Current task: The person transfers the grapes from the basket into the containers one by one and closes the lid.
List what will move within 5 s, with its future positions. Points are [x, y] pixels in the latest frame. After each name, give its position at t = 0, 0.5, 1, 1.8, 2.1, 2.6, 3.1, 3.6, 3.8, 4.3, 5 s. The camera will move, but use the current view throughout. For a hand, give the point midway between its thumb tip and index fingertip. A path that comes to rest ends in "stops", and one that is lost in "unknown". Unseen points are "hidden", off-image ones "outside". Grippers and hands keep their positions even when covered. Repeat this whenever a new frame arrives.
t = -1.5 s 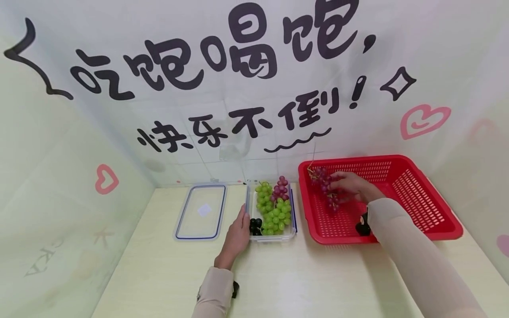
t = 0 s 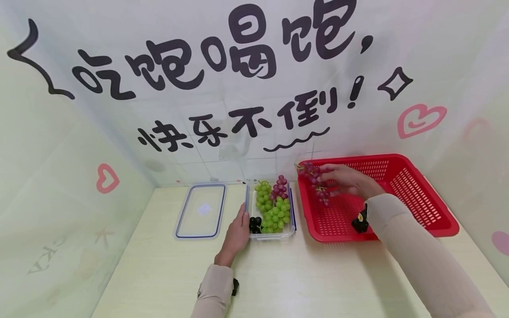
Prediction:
bunch of red grapes: [314, 180] [303, 179] [291, 180] [277, 186] [275, 189] [274, 193] [268, 196] [259, 198] stops
right hand: [308, 175] [297, 173] [287, 174] [273, 179] [270, 180] [269, 185] [266, 189] [266, 188] [267, 188] [272, 185] [271, 185]

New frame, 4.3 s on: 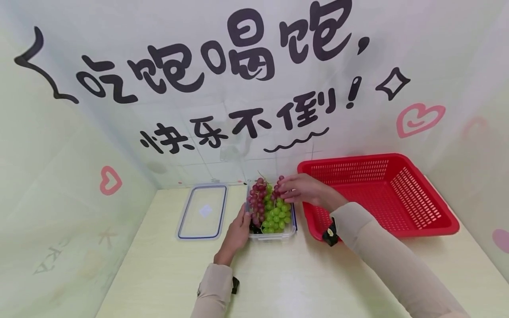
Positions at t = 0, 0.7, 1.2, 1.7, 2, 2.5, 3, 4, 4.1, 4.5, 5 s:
clear lid with blue rim: [203, 211] [203, 211] [203, 211] [203, 211] [204, 212] [205, 211] [206, 214] [197, 213] [197, 212] [204, 203] [211, 195]
left hand: [239, 207] [233, 207] [196, 205] [169, 207] [168, 209] [174, 209] [173, 213] [167, 215] [167, 213] [173, 204] [179, 200]
right hand: [272, 185] [271, 186] [249, 188] [220, 196] [220, 202] [212, 207] [210, 211] [211, 213] [213, 210] [222, 200] [229, 194]

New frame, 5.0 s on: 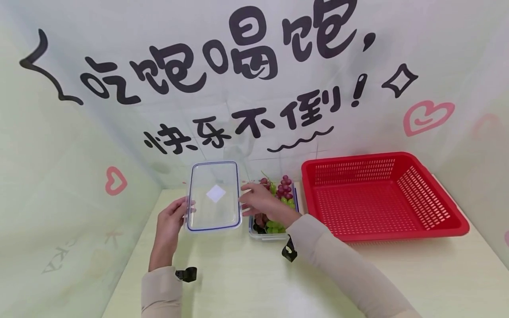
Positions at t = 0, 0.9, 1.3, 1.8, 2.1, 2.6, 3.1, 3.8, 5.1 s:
clear lid with blue rim: [214, 195] [232, 181] [240, 175] [248, 167] [251, 163] [259, 160] [264, 166] [268, 179] [272, 196]
left hand: [182, 200] [199, 188] [208, 183] [216, 178] [219, 174] [226, 172] [230, 171] [235, 176] [244, 191]
right hand: [233, 194] [251, 182] [258, 177] [267, 169] [271, 167] [280, 165] [285, 167] [285, 176] [277, 189]

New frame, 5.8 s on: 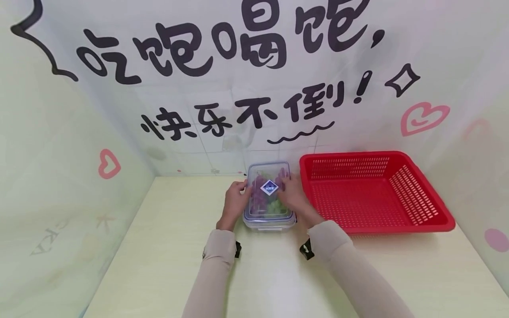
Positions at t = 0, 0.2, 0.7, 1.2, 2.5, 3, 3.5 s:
left hand: [242, 183] [243, 184] [244, 186] [245, 187] [237, 185] [246, 191] [245, 193]
right hand: [271, 182] [273, 182] [278, 186] [279, 187] [289, 187] [282, 191] [282, 190]

